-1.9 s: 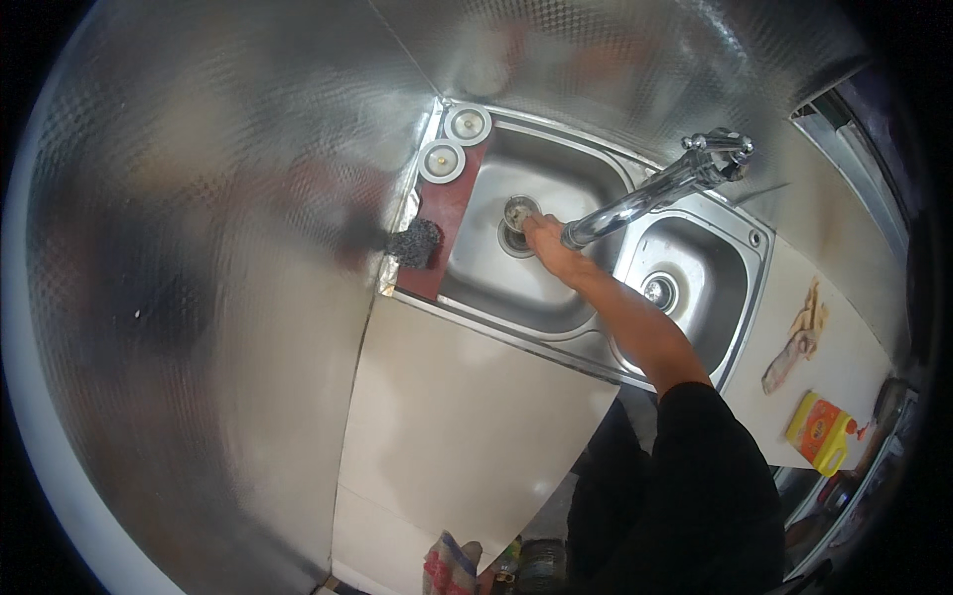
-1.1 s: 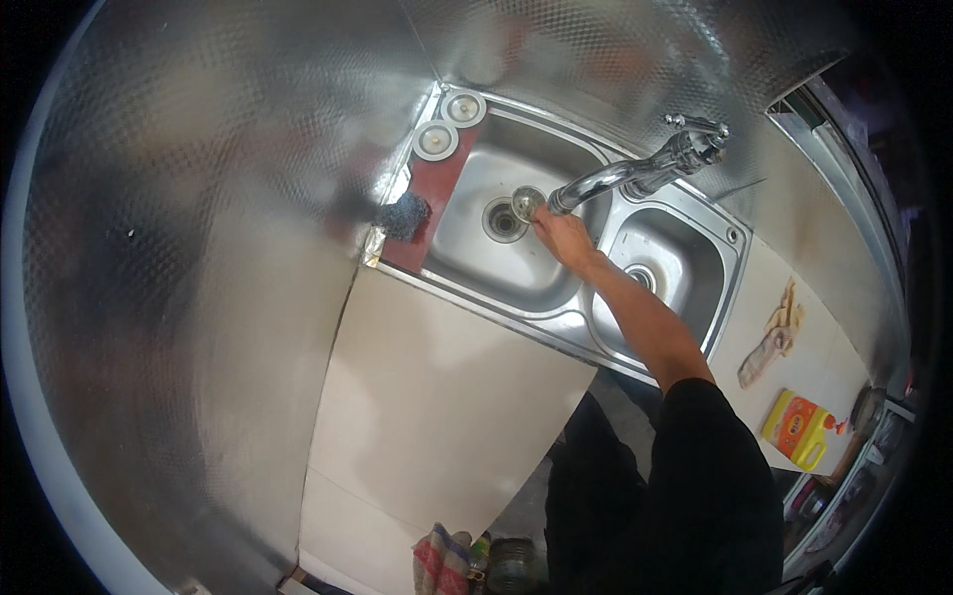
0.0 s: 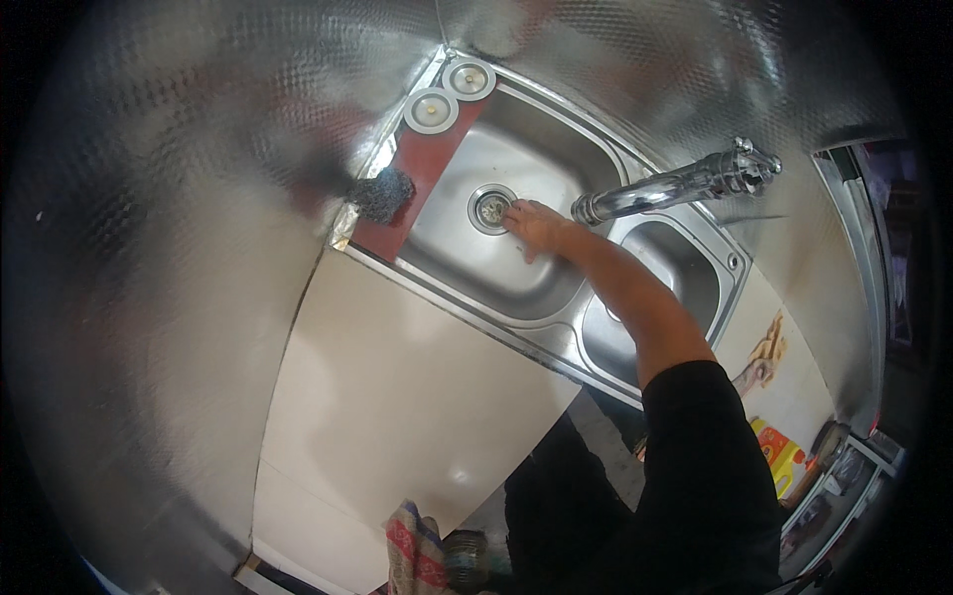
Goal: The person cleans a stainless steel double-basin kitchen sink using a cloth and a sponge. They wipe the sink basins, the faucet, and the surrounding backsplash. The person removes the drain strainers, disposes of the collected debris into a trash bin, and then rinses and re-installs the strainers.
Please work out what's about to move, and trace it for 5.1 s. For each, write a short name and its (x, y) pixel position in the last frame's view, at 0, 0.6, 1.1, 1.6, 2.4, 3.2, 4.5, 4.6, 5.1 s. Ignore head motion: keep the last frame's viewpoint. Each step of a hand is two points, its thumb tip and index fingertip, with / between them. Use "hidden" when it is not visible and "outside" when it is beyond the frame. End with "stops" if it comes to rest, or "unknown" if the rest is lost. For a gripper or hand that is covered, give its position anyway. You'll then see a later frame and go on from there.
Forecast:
metal drain strainer basket: (494, 211) (494, 211) (493, 212) (495, 196) (555, 238) (612, 298) (598, 335) stops
beige cloth with red stripes: (415, 550) (412, 542) (411, 540) (403, 544) (403, 550) (370, 555) (427, 445) stops
left hand: (420, 550)/(425, 538) (418, 545)/(427, 538) (417, 549)/(429, 544) (411, 566)/(424, 562) (397, 577)/(405, 583) outside (591, 335)/(586, 314) stops
right hand: (530, 254)/(505, 221) (504, 239)/(506, 227) (507, 229)/(506, 226) (508, 214)/(503, 206) (569, 267)/(567, 258) (608, 331)/(615, 324) (626, 277)/(626, 247) (613, 268)/(611, 238) (614, 282)/(609, 273)

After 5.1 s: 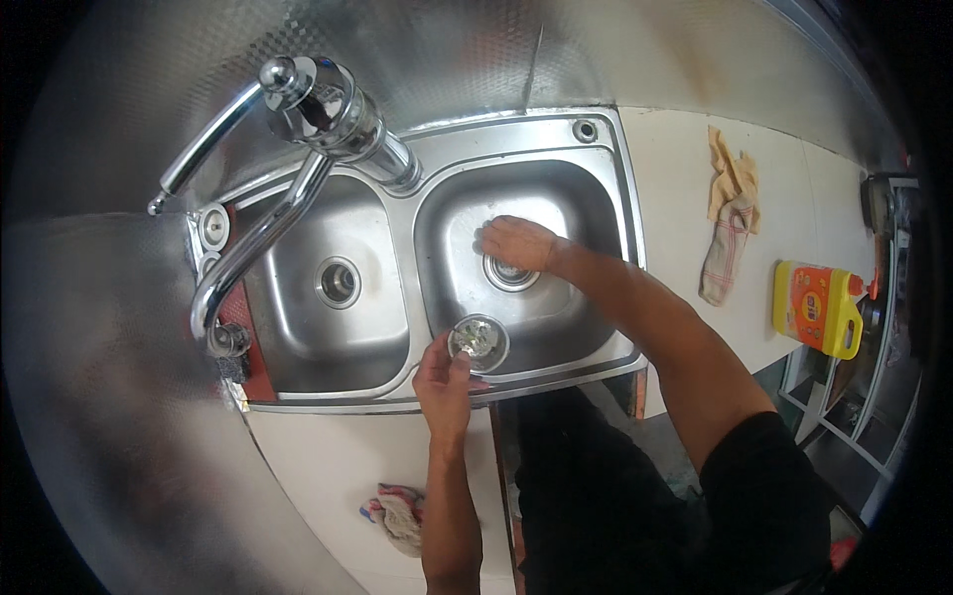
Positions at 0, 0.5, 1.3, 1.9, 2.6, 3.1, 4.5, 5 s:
left hand: (463, 352)/(453, 330) (458, 348)/(454, 328) (460, 342)/(454, 326) (456, 344)/(453, 330) (460, 344)/(455, 328) (464, 340)/(466, 328) (458, 340)/(461, 345) (461, 338)/(465, 345)
right hand: (497, 251)/(487, 246) (506, 236)/(499, 231) (497, 288)/(496, 279) (444, 257)/(444, 252) (452, 256)/(454, 251) (530, 336)/(498, 323) (531, 283)/(528, 278) (541, 271)/(535, 263)

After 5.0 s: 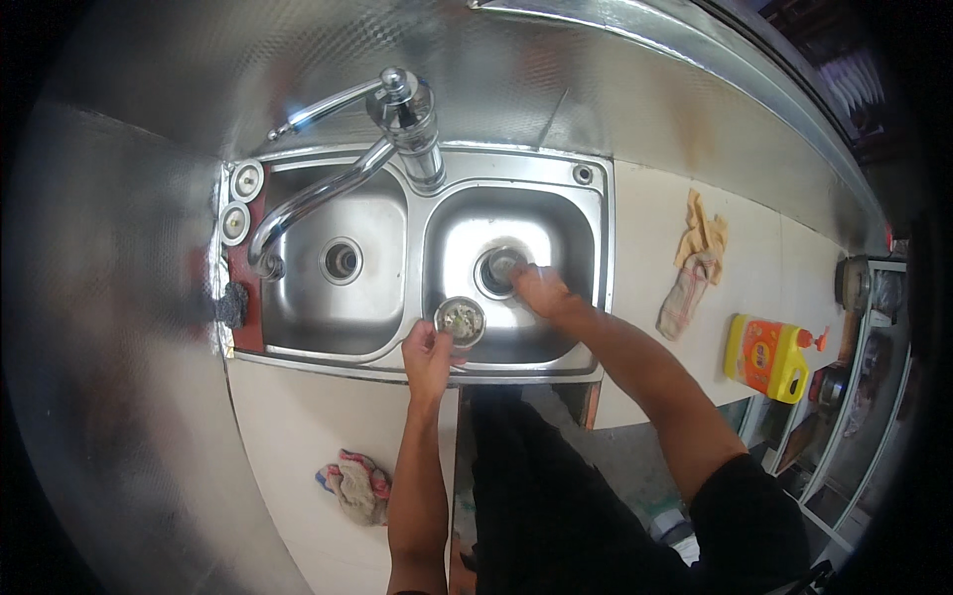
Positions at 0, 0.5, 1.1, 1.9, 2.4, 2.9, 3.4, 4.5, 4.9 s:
metal drain strainer basket: (459, 321) (472, 337) (658, 490) (768, 519) (781, 537) (788, 535) (801, 522) (865, 432) (878, 390)
metal drain strainer basket: (505, 268) (610, 396) (717, 537) (764, 559) (777, 558) (778, 562) (786, 549) (867, 447) (883, 400)
left hand: (446, 327)/(448, 334) (454, 346)/(454, 352) (652, 493)/(648, 496) (770, 514)/(769, 515) (783, 535)/(782, 533) (789, 533)/(789, 532) (802, 520)/(801, 519) (865, 432)/(864, 431) (878, 392)/(876, 392)
right hand: (523, 287)/(519, 280) (611, 432)/(612, 419) (700, 555)/(710, 551) (757, 565)/(762, 563) (772, 562)/(776, 562) (775, 564)/(778, 564) (784, 551)/(786, 551) (865, 452)/(866, 450) (881, 406)/(883, 405)

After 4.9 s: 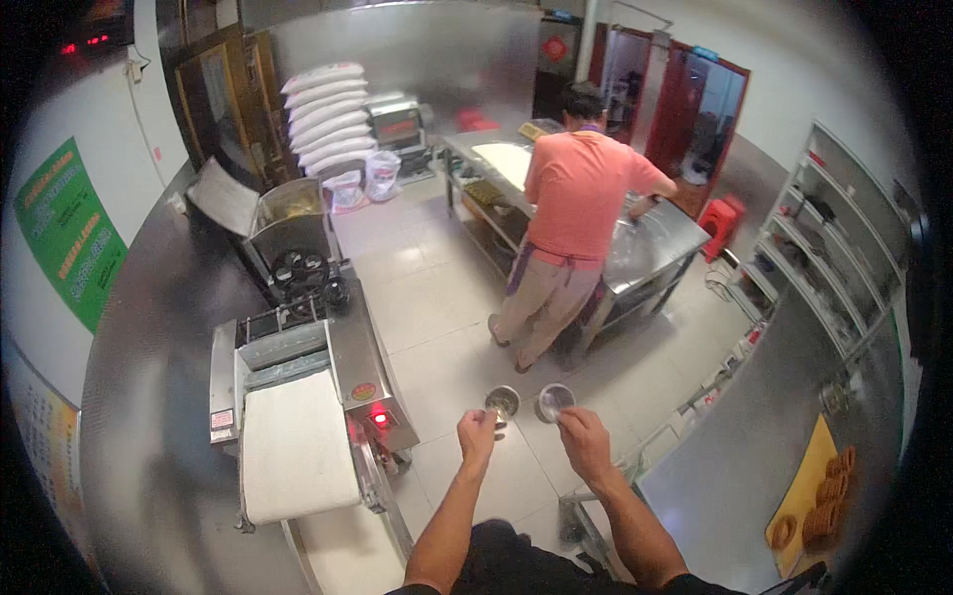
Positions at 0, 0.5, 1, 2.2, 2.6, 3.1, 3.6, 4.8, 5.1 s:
metal drain strainer basket: (502, 403) (442, 263) (388, 198) (412, 119) (431, 114) (445, 112) (446, 130) (443, 150) (443, 148)
metal drain strainer basket: (555, 402) (479, 239) (438, 172) (422, 108) (436, 102) (450, 104) (451, 126) (451, 155) (453, 149)
left hand: (495, 412)/(492, 417) (438, 265)/(437, 273) (385, 197)/(384, 202) (409, 117)/(409, 121) (428, 112)/(430, 115) (445, 111)/(446, 114) (449, 129)/(448, 132) (447, 149)/(443, 152) (447, 148)/(442, 150)
right hand: (563, 426)/(562, 418) (487, 254)/(484, 245) (442, 180)/(441, 174) (422, 111)/(423, 109) (436, 105)/(436, 103) (451, 106)/(451, 105) (452, 127)/(452, 128) (455, 155)/(454, 157) (458, 150)/(455, 150)

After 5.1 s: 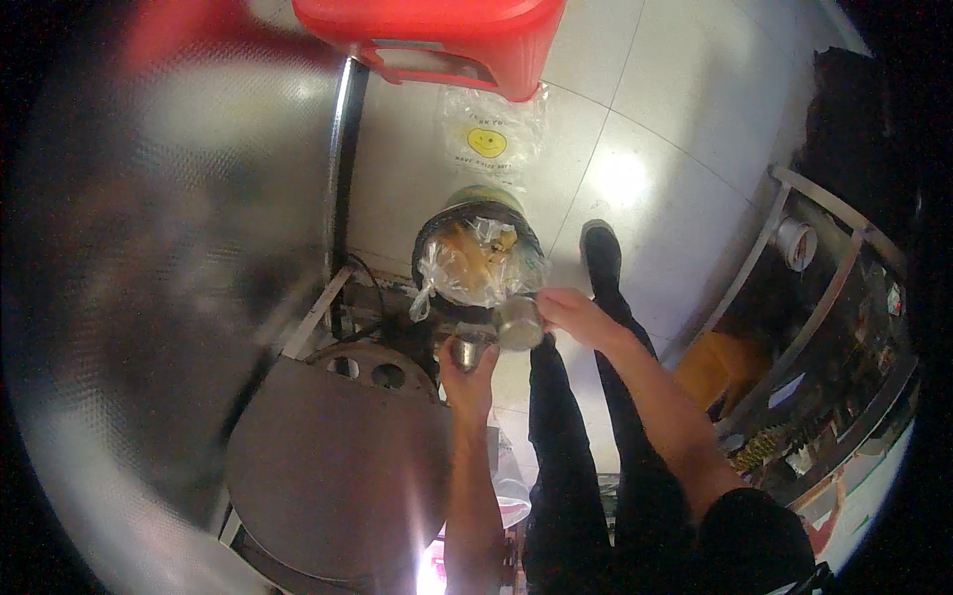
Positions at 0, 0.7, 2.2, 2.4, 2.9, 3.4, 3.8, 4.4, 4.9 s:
metal drain strainer basket: (469, 350) (469, 349) (466, 388) (467, 386) (453, 354) (445, 356) (471, 281) (471, 298) (463, 283)
metal drain strainer basket: (518, 323) (555, 327) (544, 394) (542, 393) (517, 358) (500, 332) (543, 328) (541, 352) (548, 378)
left hand: (494, 348)/(459, 335) (490, 339)/(451, 342) (406, 384)/(469, 350) (412, 382)/(474, 349) (417, 360)/(441, 341) (438, 349)/(448, 351) (487, 285)/(451, 290) (500, 290)/(455, 290) (486, 286)/(443, 290)
right hand: (538, 301)/(534, 317) (578, 313)/(576, 328) (568, 375)/(559, 382) (564, 372)/(557, 379) (535, 335)/(525, 342) (513, 315)/(524, 328) (560, 317)/(570, 336) (562, 315)/(569, 334) (560, 352)/(562, 366)

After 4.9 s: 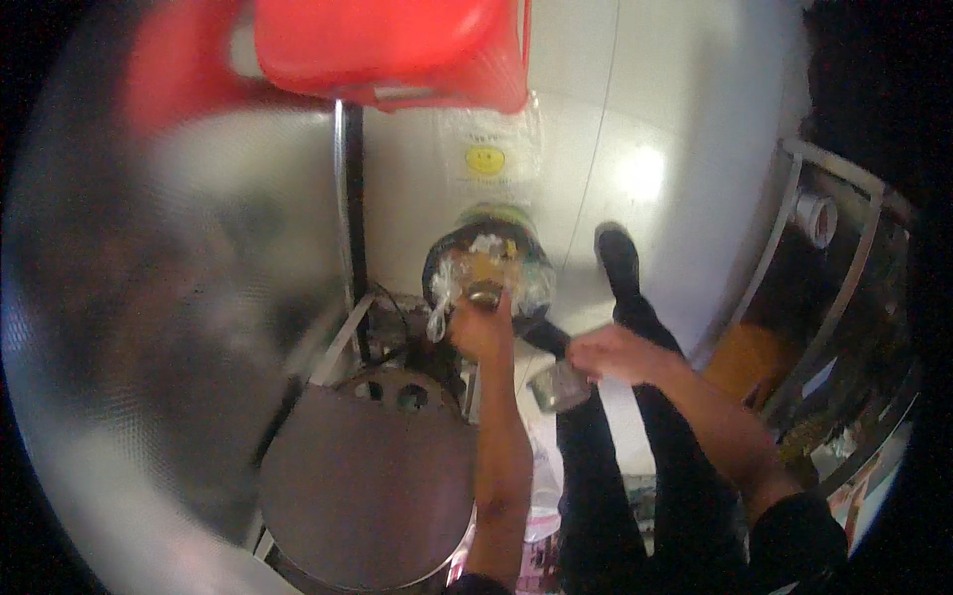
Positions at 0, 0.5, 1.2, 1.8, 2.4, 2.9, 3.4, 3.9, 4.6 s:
metal drain strainer basket: (484, 296) (473, 421) (409, 577) outside outside outside (752, 572) (804, 538) (807, 541)
metal drain strainer basket: (560, 387) (548, 460) outside outside outside outside outside (771, 570) (794, 553)
left hand: (506, 298)/(466, 304) (488, 425)/(463, 391) (355, 583)/(398, 551) outside outside outside (762, 568)/(749, 573) (811, 536)/(803, 538) (812, 538)/(805, 542)
right hand: (571, 361)/(574, 375) (576, 454)/(572, 449) outside outside outside outside outside (769, 570)/(768, 571) (793, 552)/(792, 553)

